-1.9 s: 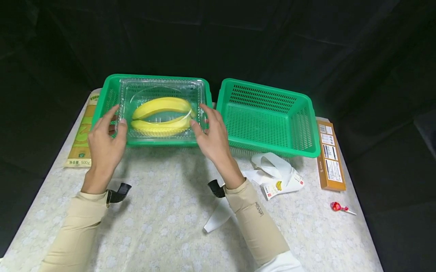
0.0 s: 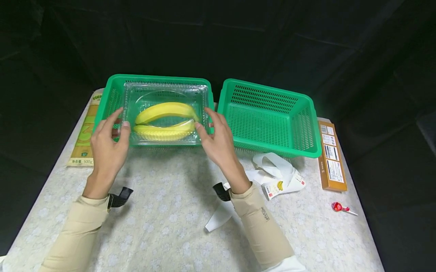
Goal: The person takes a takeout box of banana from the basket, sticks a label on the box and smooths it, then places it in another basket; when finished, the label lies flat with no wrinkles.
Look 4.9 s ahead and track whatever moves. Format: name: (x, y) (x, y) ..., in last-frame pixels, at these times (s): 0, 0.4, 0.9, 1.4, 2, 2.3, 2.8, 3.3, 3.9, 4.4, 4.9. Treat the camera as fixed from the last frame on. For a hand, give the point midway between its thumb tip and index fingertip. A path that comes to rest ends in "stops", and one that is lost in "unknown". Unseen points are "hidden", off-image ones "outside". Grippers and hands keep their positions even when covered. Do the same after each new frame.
clear plastic takeout box of bananas: (166, 116) (166, 116) (168, 120) (168, 120) (169, 123) (168, 124) (168, 129) (169, 130) (170, 131) (170, 135) (172, 138)
left hand: (137, 116) (137, 117) (138, 120) (139, 120) (139, 123) (139, 123) (136, 126) (139, 127) (139, 125) (138, 127) (139, 130)
right hand: (209, 116) (209, 117) (213, 120) (213, 123) (213, 125) (213, 126) (213, 130) (215, 131) (219, 127) (223, 130) (221, 135)

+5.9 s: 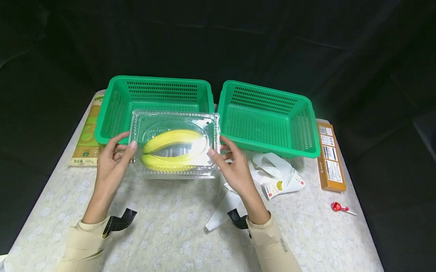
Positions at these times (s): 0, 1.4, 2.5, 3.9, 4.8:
clear plastic takeout box of bananas: (174, 146) (174, 152) (176, 158) (178, 164) (179, 172)
left hand: (145, 137) (146, 142) (149, 149) (150, 154) (155, 161)
right hand: (223, 142) (223, 149) (224, 156) (225, 163) (226, 172)

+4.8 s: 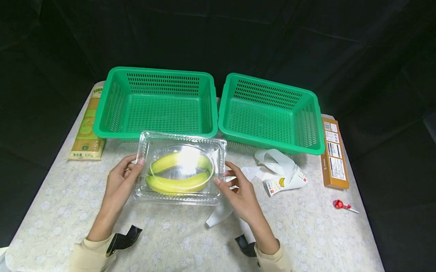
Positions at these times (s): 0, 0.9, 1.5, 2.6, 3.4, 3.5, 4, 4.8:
left hand: (155, 157) (159, 161) (161, 164) (165, 158) stops
right hand: (228, 169) (227, 171) (225, 172) (226, 166) (227, 163) (227, 163) (247, 163) (247, 177)

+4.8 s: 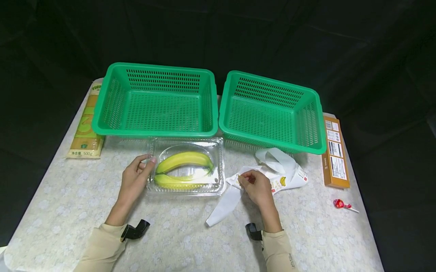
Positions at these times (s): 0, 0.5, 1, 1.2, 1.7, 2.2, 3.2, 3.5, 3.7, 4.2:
white banana label sticker: (239, 181) (238, 182) (238, 183) (237, 184) (238, 185) (239, 177) (194, 176) (195, 175) (194, 171) (191, 169)
left hand: (165, 155) (165, 155) (165, 156) (165, 156) (162, 153) (156, 149) (201, 181) (201, 178) (201, 176) (200, 175)
right hand: (247, 176) (246, 178) (245, 177) (244, 178) (245, 177) (246, 172) (203, 169) (203, 168) (202, 164) (201, 161)

